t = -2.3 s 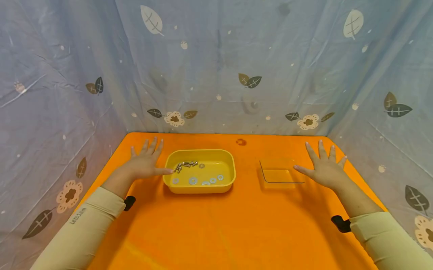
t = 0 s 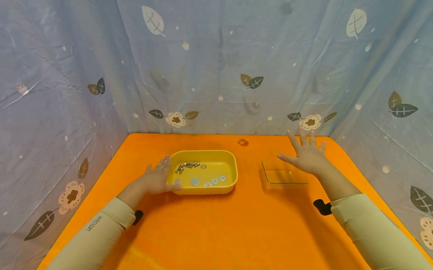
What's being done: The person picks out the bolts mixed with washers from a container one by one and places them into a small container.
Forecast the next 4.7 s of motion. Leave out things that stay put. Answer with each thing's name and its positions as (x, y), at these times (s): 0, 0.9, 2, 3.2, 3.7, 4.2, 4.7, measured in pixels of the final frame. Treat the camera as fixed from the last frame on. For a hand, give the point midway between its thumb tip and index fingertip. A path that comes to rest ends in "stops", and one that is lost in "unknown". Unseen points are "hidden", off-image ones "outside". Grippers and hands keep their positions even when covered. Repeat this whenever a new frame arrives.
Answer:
right hand: (286, 142) (242, 129) (206, 140) (199, 151) (198, 157) (199, 162) (200, 166)

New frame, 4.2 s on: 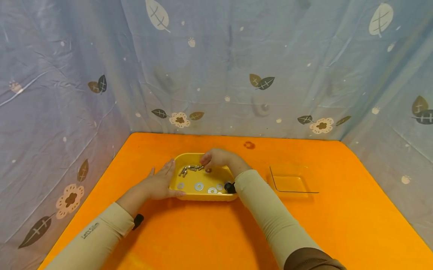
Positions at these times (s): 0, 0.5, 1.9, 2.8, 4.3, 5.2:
small silver bolt: (201, 168) (201, 168) (201, 169) (201, 171) (203, 172) (212, 157)
right hand: (203, 166) (204, 170) (199, 174) (204, 177) (206, 177) (213, 162)

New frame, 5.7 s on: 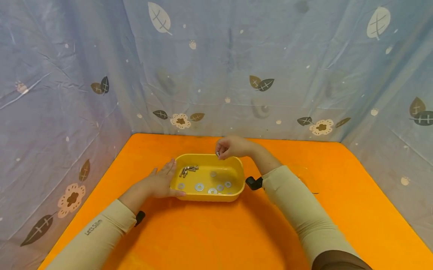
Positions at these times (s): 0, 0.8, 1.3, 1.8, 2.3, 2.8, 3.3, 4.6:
small silver bolt: (219, 155) (257, 155) (282, 161) (294, 165) (294, 168) (294, 170) (293, 193) (293, 193)
right hand: (219, 158) (258, 155) (280, 161) (290, 165) (293, 169) (293, 171) (295, 167) (271, 149)

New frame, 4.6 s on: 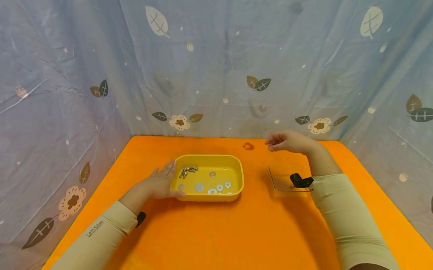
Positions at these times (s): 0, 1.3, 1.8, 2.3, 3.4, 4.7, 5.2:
right hand: (269, 148) (232, 145) (213, 148) (204, 153) (200, 162) (200, 173) (196, 173)

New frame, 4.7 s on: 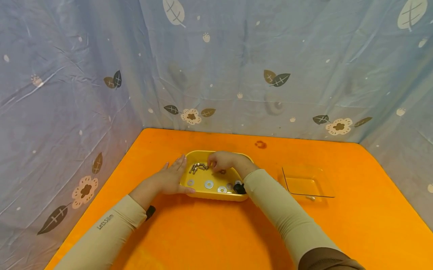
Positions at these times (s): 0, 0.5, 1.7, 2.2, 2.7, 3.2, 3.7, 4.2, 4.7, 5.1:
small silver bolt: (205, 166) (207, 165) (210, 170) (212, 171) (212, 170) (214, 169) (216, 160) (230, 148) (268, 149) (301, 163)
right hand: (211, 170) (207, 170) (214, 175) (211, 175) (214, 176) (215, 175) (216, 163) (230, 151) (269, 152) (301, 165)

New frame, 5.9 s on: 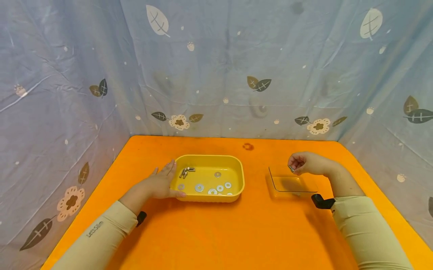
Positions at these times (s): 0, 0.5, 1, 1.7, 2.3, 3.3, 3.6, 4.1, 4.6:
small silver bolt: (292, 169) (293, 169) (277, 184) stops
right hand: (294, 172) (294, 172) (294, 169) (280, 156) (251, 149) (202, 150) (197, 155) (193, 162) (193, 163)

